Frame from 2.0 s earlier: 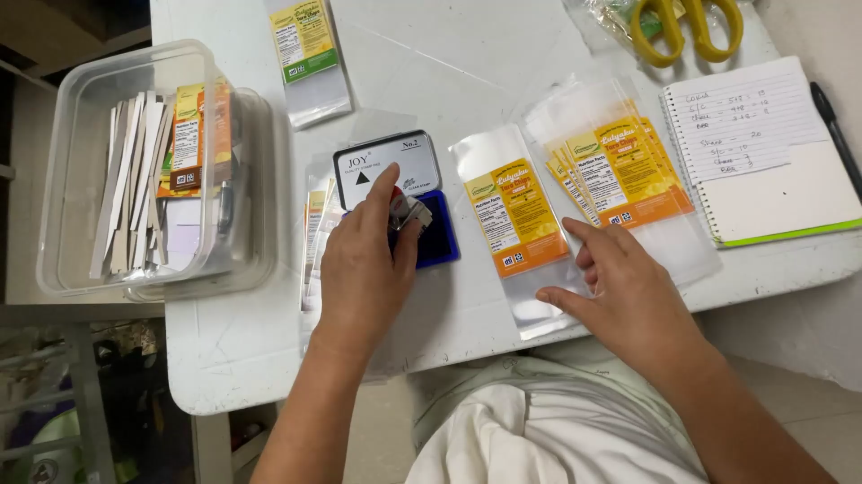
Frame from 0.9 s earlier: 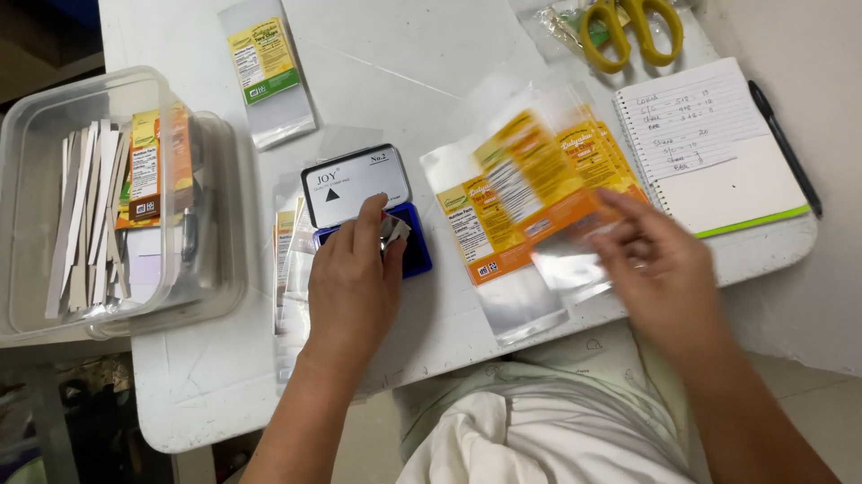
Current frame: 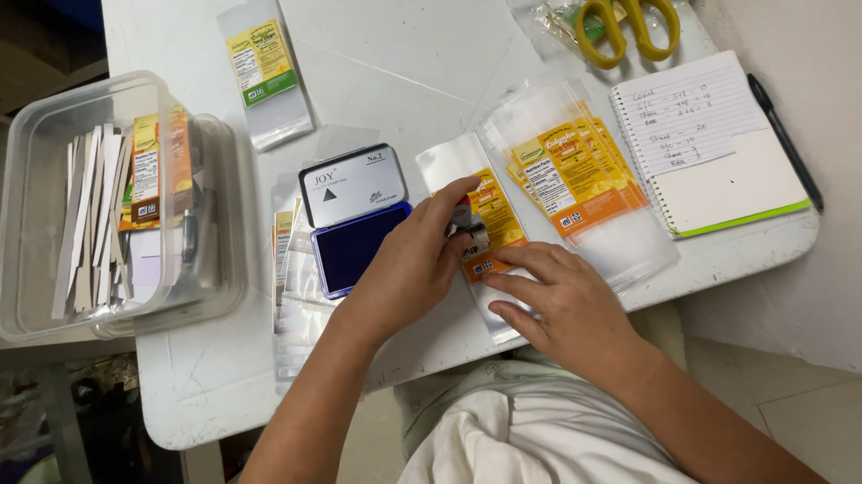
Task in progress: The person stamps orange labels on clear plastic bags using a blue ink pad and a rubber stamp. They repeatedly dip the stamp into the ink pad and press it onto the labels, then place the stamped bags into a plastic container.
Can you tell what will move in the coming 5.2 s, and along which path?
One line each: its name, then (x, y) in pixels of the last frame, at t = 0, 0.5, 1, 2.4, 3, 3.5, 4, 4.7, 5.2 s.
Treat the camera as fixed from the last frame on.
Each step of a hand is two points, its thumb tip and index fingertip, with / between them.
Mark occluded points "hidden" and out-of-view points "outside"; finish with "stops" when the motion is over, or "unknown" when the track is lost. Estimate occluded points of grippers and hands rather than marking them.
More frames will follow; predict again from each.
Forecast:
rubber date stamp with red knob: (467, 227) (470, 229) (471, 248) (392, 250) (420, 231) (465, 230) (469, 233) (414, 207) (386, 233)
clear bag with orange label: (486, 230) (486, 230) (486, 230) (583, 182) (599, 184) stops
left hand: (460, 240)/(475, 183) (463, 246)/(479, 194) (469, 269)/(490, 226) (382, 263)/(393, 225) (422, 247)/(408, 188) (463, 241)/(473, 181) (466, 247)/(478, 191) (421, 224)/(405, 172) (381, 249)/(380, 204)
right hand: (491, 302)/(484, 280) (492, 301)/(486, 281) (506, 292)/(524, 227) (651, 216)/(652, 179) (491, 301)/(483, 283) (493, 303)/(486, 281) (492, 301)/(486, 281) (514, 299)/(527, 230) (520, 294)/(539, 214)

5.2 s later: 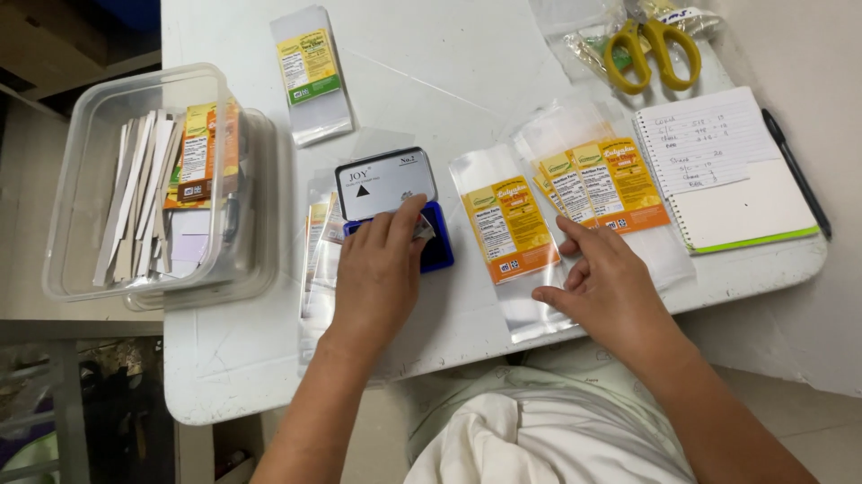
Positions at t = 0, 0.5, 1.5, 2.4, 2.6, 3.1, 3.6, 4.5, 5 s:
rubber date stamp with red knob: (422, 227) (420, 230) (419, 231) (498, 228) (501, 232) (510, 245) (418, 224) (416, 230) (415, 233)
clear bag with orange label: (512, 235) (517, 232) (608, 191) stops
clear bag with orange label: hidden (509, 240) (509, 240) (509, 240) (509, 240) (509, 240) (509, 240) (600, 206) (635, 174)
left hand: (414, 242)/(420, 198) (414, 244)/(420, 205) (417, 240)/(419, 207) (498, 239)/(508, 190) (497, 241)/(508, 193) (505, 252)/(520, 219) (416, 232)/(409, 184) (416, 239)/(413, 205) (412, 241)/(413, 207)
right hand: (542, 295)/(565, 221) (578, 266)/(584, 210) (513, 311)/(506, 288) (514, 308)/(507, 289) (514, 308)/(508, 290) (531, 301)/(556, 239) (540, 307)/(556, 231) (664, 241)/(665, 207) (706, 213)/(698, 188)

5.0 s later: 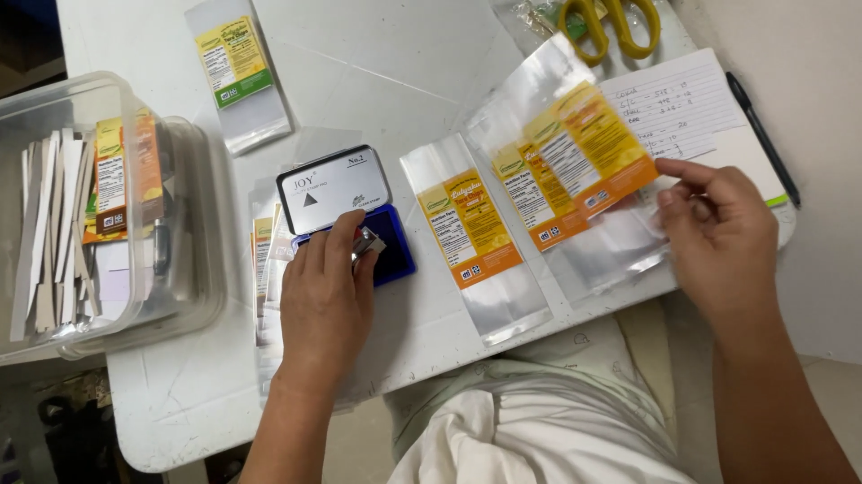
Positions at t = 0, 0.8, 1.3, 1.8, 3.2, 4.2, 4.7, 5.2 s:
rubber date stamp with red knob: (365, 243) (366, 243) (366, 242) (367, 243) (369, 241) (368, 241) (375, 226) (441, 232)
clear bag with orange label: (595, 155) (593, 179) (610, 177) (603, 177) (630, 155) stops
left hand: (363, 252)/(358, 217) (368, 251)/(361, 218) (368, 251)/(359, 217) (369, 250)/(359, 216) (368, 248)/(363, 217) (371, 252)/(360, 210) (379, 242)/(352, 188) (449, 248)/(449, 184)
right hand: (671, 192)/(661, 166) (569, 304)/(549, 253) (570, 278)/(566, 214) (583, 253)/(570, 219) (454, 291)/(429, 252) (486, 266)/(478, 226) stops

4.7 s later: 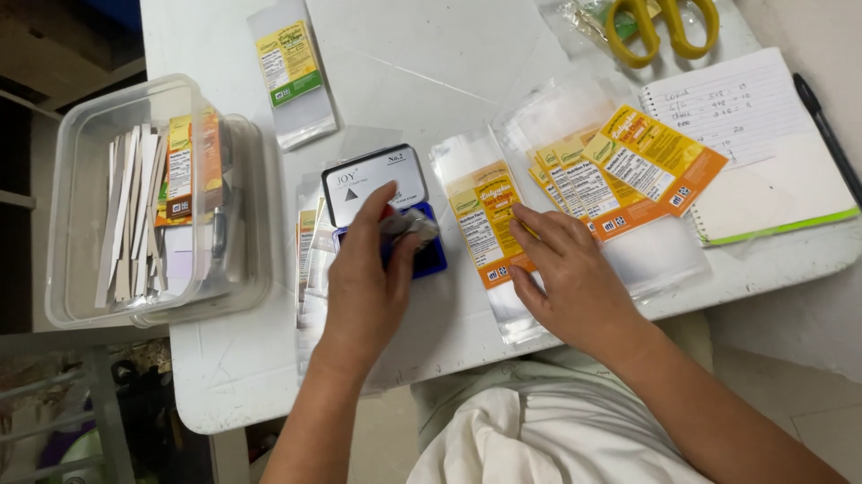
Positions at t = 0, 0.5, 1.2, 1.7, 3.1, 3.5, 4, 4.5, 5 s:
rubber date stamp with red knob: (408, 223) (472, 231) (489, 247) (480, 238) (389, 232) (392, 235) (392, 225) (471, 220) (479, 224)
clear bag with orange label: (494, 230) (494, 230) (494, 230) (494, 230) (643, 167) (638, 183) stops
left hand: (412, 239)/(389, 186) (479, 247)/(482, 185) (492, 255)/(498, 213) (485, 251)/(483, 194) (388, 241)/(378, 202) (389, 244)/(385, 209) (397, 235)/(382, 186) (475, 234)/(475, 176) (478, 236)/(480, 182)
right hand: (513, 267)/(507, 226) (511, 265)/(507, 225) (518, 265)/(510, 226) (511, 265)/(509, 227) (650, 284)/(646, 239) (529, 317)/(522, 287) (498, 315)/(495, 286) stops

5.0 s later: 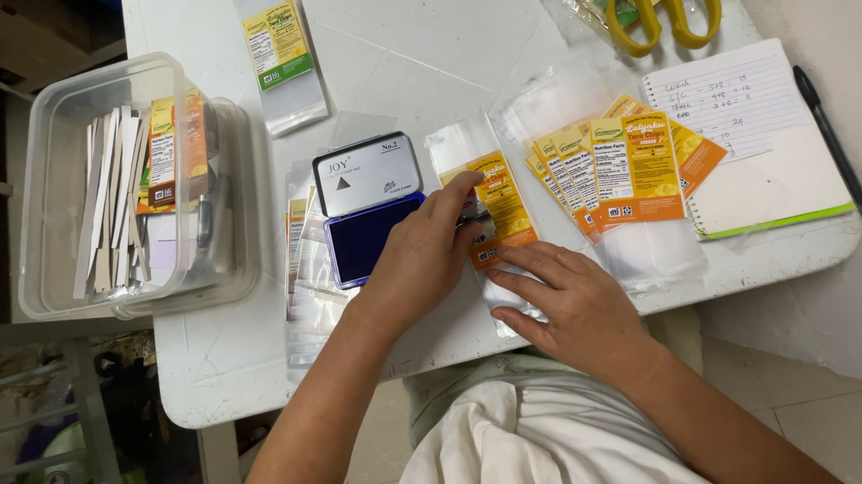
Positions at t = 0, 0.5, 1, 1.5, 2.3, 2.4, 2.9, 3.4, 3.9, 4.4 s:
rubber date stamp with red knob: (474, 215) (484, 230) (386, 195) (388, 215) (391, 214) (389, 214) (393, 221) (446, 214) (469, 212) (481, 224)
clear bag with orange label: (494, 215) (494, 215) (494, 215) (494, 215) (679, 121) (687, 119) (647, 170) stops
left hand: (473, 227)/(476, 172) (485, 237)/(493, 195) (387, 208)/(367, 149) (387, 226)/(379, 181) (389, 223)/(385, 188) (386, 224)/(383, 188) (389, 227)/(386, 197) (451, 227)/(441, 164) (472, 224)/(475, 165) (482, 234)/(485, 191)
right hand: (493, 305)/(489, 276) (489, 303)/(495, 279) (485, 335)/(490, 279) (501, 350)/(494, 297) (797, 210)/(835, 168) (745, 215)/(745, 178) (568, 281)/(557, 260) (493, 301)/(488, 274) stops

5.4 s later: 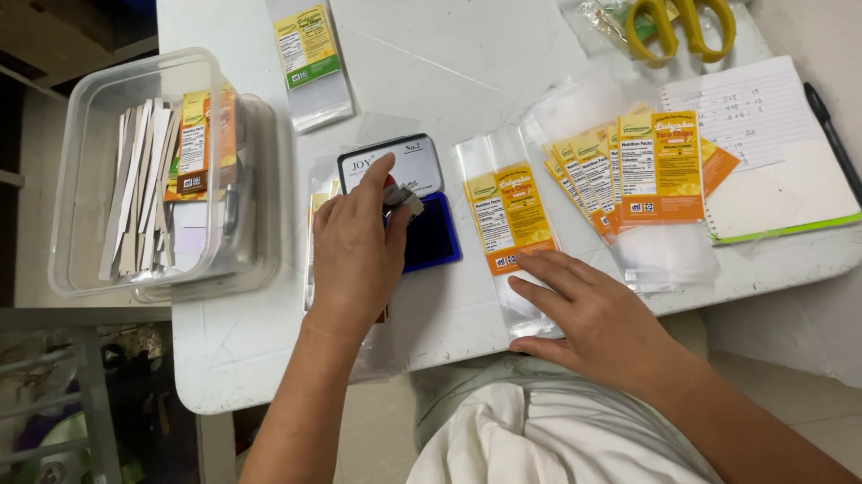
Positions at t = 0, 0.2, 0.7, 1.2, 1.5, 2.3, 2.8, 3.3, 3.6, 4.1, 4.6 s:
rubber date stamp with red knob: (400, 199) (404, 203) (406, 205) (408, 205) (408, 204) (407, 208) (403, 207) (423, 195) (488, 214) (490, 217) (496, 236)
clear bag with orange label: (512, 225) (512, 225) (635, 130) (627, 184) stops
left hand: (401, 212)/(387, 163) (404, 214)/(395, 171) (403, 211)/(403, 179) (407, 210)/(402, 179) (405, 213)/(403, 180) (405, 216)/(400, 181) (404, 219)/(397, 183) (427, 203)/(410, 149) (491, 229)/(494, 175) (489, 230)/(499, 177) (497, 243)/(507, 206)
right hand: (508, 342)/(508, 286) (512, 331)/(509, 291) (742, 190)/(742, 152) (655, 270)/(634, 245) (666, 257)/(643, 240) (655, 253)/(658, 247) (614, 284)/(623, 245) (501, 309)/(499, 274) (505, 309)/(501, 276) (501, 309)/(500, 275) (494, 342)/(503, 281)

